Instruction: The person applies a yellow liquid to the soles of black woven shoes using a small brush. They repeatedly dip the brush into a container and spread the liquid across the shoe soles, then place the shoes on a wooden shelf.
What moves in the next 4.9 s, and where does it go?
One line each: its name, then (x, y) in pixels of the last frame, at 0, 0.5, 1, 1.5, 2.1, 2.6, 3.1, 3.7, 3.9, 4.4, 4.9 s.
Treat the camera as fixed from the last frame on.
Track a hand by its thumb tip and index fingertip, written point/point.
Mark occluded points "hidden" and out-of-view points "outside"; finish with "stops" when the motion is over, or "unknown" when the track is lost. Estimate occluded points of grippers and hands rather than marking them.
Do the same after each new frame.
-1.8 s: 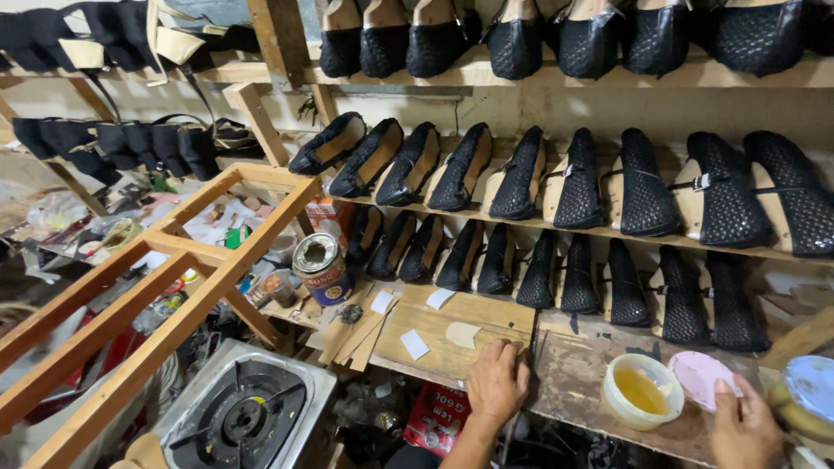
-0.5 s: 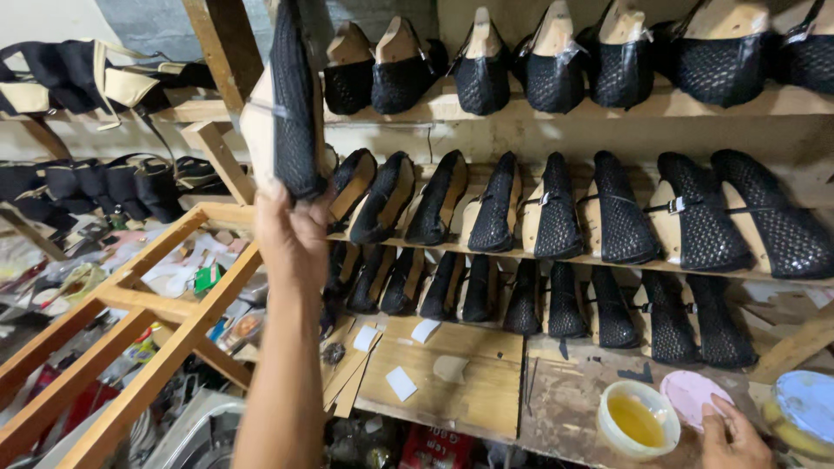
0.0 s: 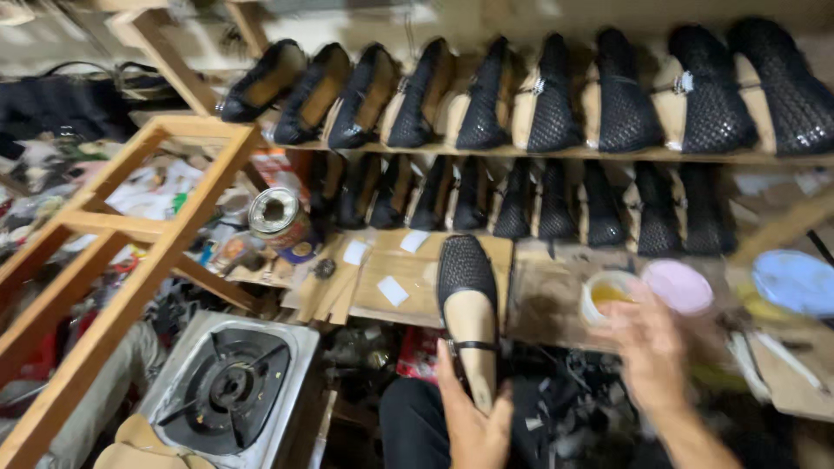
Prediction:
black woven shoe on a wooden last: (469, 317) (555, 363) (566, 367) (542, 399) (525, 409) (553, 424) (555, 433) (524, 414) (529, 411) (554, 410) (552, 421)
left hand: (505, 388)/(441, 344) (580, 444)/(522, 378) (596, 451)/(540, 364) (530, 383)/(536, 352) (503, 379)/(522, 354) (540, 401)/(551, 354) (536, 395)/(562, 367) (499, 363)/(519, 336) (503, 357)/(524, 331) (535, 353)/(550, 327) (537, 361)/(556, 337)
right hand: (618, 320)/(633, 289) (591, 389)/(606, 344) (596, 390)/(619, 343) (622, 345)/(626, 319) (613, 307)/(627, 322) (579, 390)/(563, 346) (581, 419)/(559, 397) (590, 338)/(609, 316) (608, 332)/(616, 342) (574, 430)/(557, 391) (572, 432)/(555, 410)

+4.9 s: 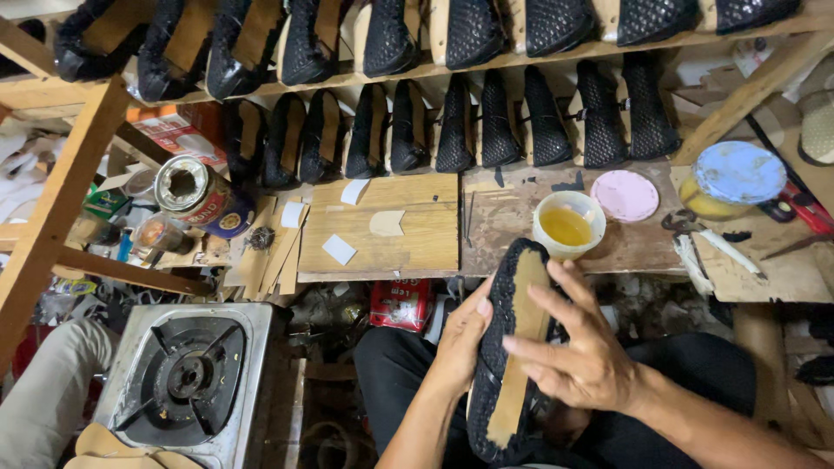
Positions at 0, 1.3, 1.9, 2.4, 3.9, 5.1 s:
black woven shoe on a wooden last: (511, 350) (516, 354) (517, 356) (513, 353) (499, 314) (514, 282)
left hand: (487, 300)/(506, 270) (496, 335)/(501, 286) (512, 346)/(505, 293) (492, 325)/(496, 282) (465, 284)/(471, 265) (493, 277)/(487, 240)
right hand: (526, 364)/(507, 347) (537, 331)/(521, 288) (545, 306)/(533, 281) (526, 337)/(510, 312) (534, 367)/(514, 345) (530, 371)/(510, 333)

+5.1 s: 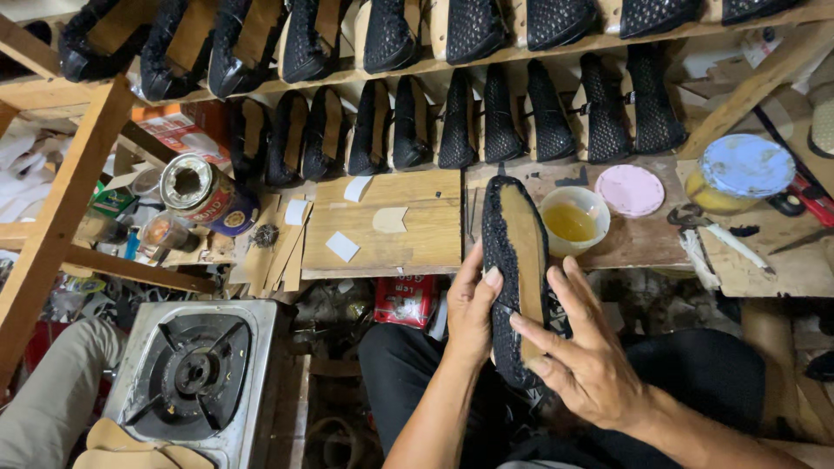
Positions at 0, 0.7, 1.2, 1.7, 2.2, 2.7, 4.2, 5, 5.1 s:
black woven shoe on a wooden last: (517, 278) (518, 288) (522, 297) (489, 283) (451, 311) (479, 336) (506, 342) (501, 333) (508, 329)
left hand: (496, 273)/(490, 236) (494, 270)/(500, 245) (500, 275)/(515, 247) (459, 269)/(468, 237) (403, 301)/(442, 267) (434, 325)/(480, 292) (473, 320)/(485, 282) (467, 311)/(477, 273) (473, 310)/(484, 272)
right hand: (533, 367)/(513, 329) (530, 387)/(507, 365) (536, 395)/(516, 374) (542, 388)/(531, 347) (546, 344)/(567, 269) (548, 252)/(563, 216) (540, 283)/(533, 262) (559, 274)/(550, 257) (539, 314)/(527, 269)

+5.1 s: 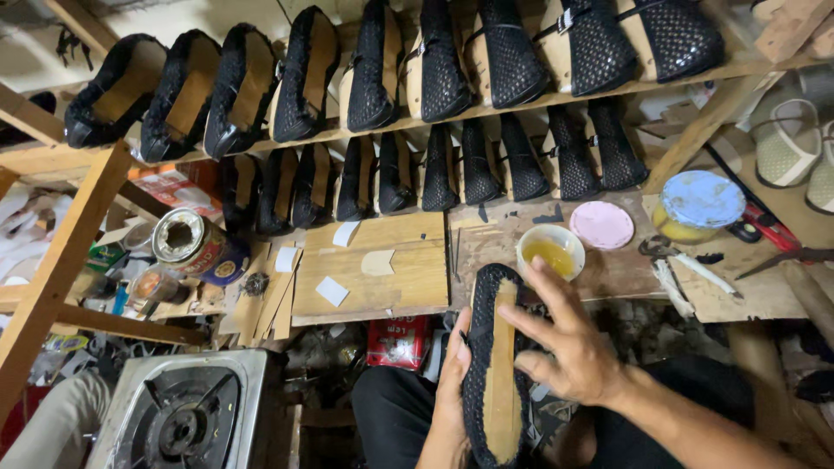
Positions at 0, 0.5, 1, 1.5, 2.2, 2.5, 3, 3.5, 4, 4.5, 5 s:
black woven shoe on a wooden last: (496, 366) (502, 368) (502, 367) (489, 359) (487, 351) (505, 350) (506, 352) (487, 351) (485, 338) (504, 331) (502, 333)
left hand: (461, 348)/(470, 310) (468, 353)/(477, 309) (467, 351)/(479, 310) (452, 347)/(464, 310) (447, 346)/(465, 304) (468, 345)/(480, 301) (469, 342)/(483, 301) (452, 341)/(461, 307) (448, 330)/(467, 299) (470, 322)/(485, 289) (467, 319)/(482, 289)
right hand: (524, 349)/(509, 305) (514, 334)/(504, 293) (514, 350)/(501, 328) (518, 317)/(516, 291) (541, 329)/(527, 325) (518, 381)/(495, 326) (516, 384)/(497, 354) (525, 291)/(538, 257) (542, 306)/(544, 318) (520, 422)/(497, 390) (512, 411)/(493, 381)

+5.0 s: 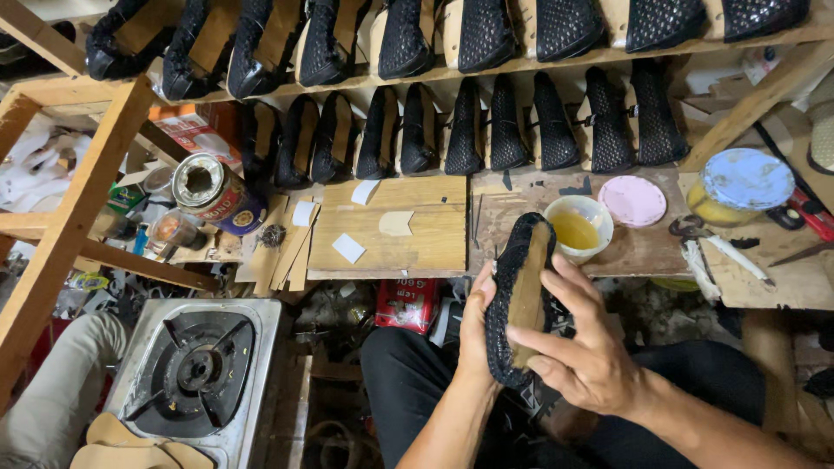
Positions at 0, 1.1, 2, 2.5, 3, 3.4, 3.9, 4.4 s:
black woven shoe on a wooden last: (520, 300) (493, 296) (506, 301) (515, 308) (506, 319) (478, 332) (503, 331) (507, 315)
left hand: (486, 283)/(503, 256) (456, 272)/(490, 254) (461, 285)/(494, 262) (480, 314)/(487, 252) (458, 332)/(475, 267) (436, 333)/(461, 286) (462, 331)/(490, 284) (468, 312)/(488, 275)
right hand: (528, 375)/(510, 344) (548, 279)/(555, 273) (530, 409)/(502, 384) (520, 392)/(501, 367) (543, 314)/(531, 289) (552, 256)/(568, 228) (586, 283)/(547, 276) (530, 336)/(508, 303)

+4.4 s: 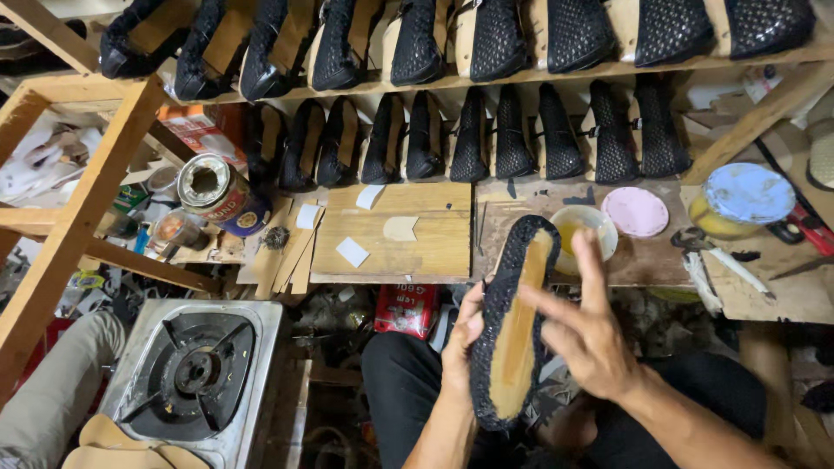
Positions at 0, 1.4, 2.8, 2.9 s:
black woven shoe on a wooden last: (513, 322) (519, 345) (487, 310) (486, 310)
left hand: (474, 318)/(495, 282) (477, 348)/(502, 292) (472, 332)/(434, 265) (471, 334)/(434, 265)
right hand: (537, 344)/(515, 309) (564, 298)/(559, 263) (552, 379)/(532, 322) (552, 380)/(534, 319)

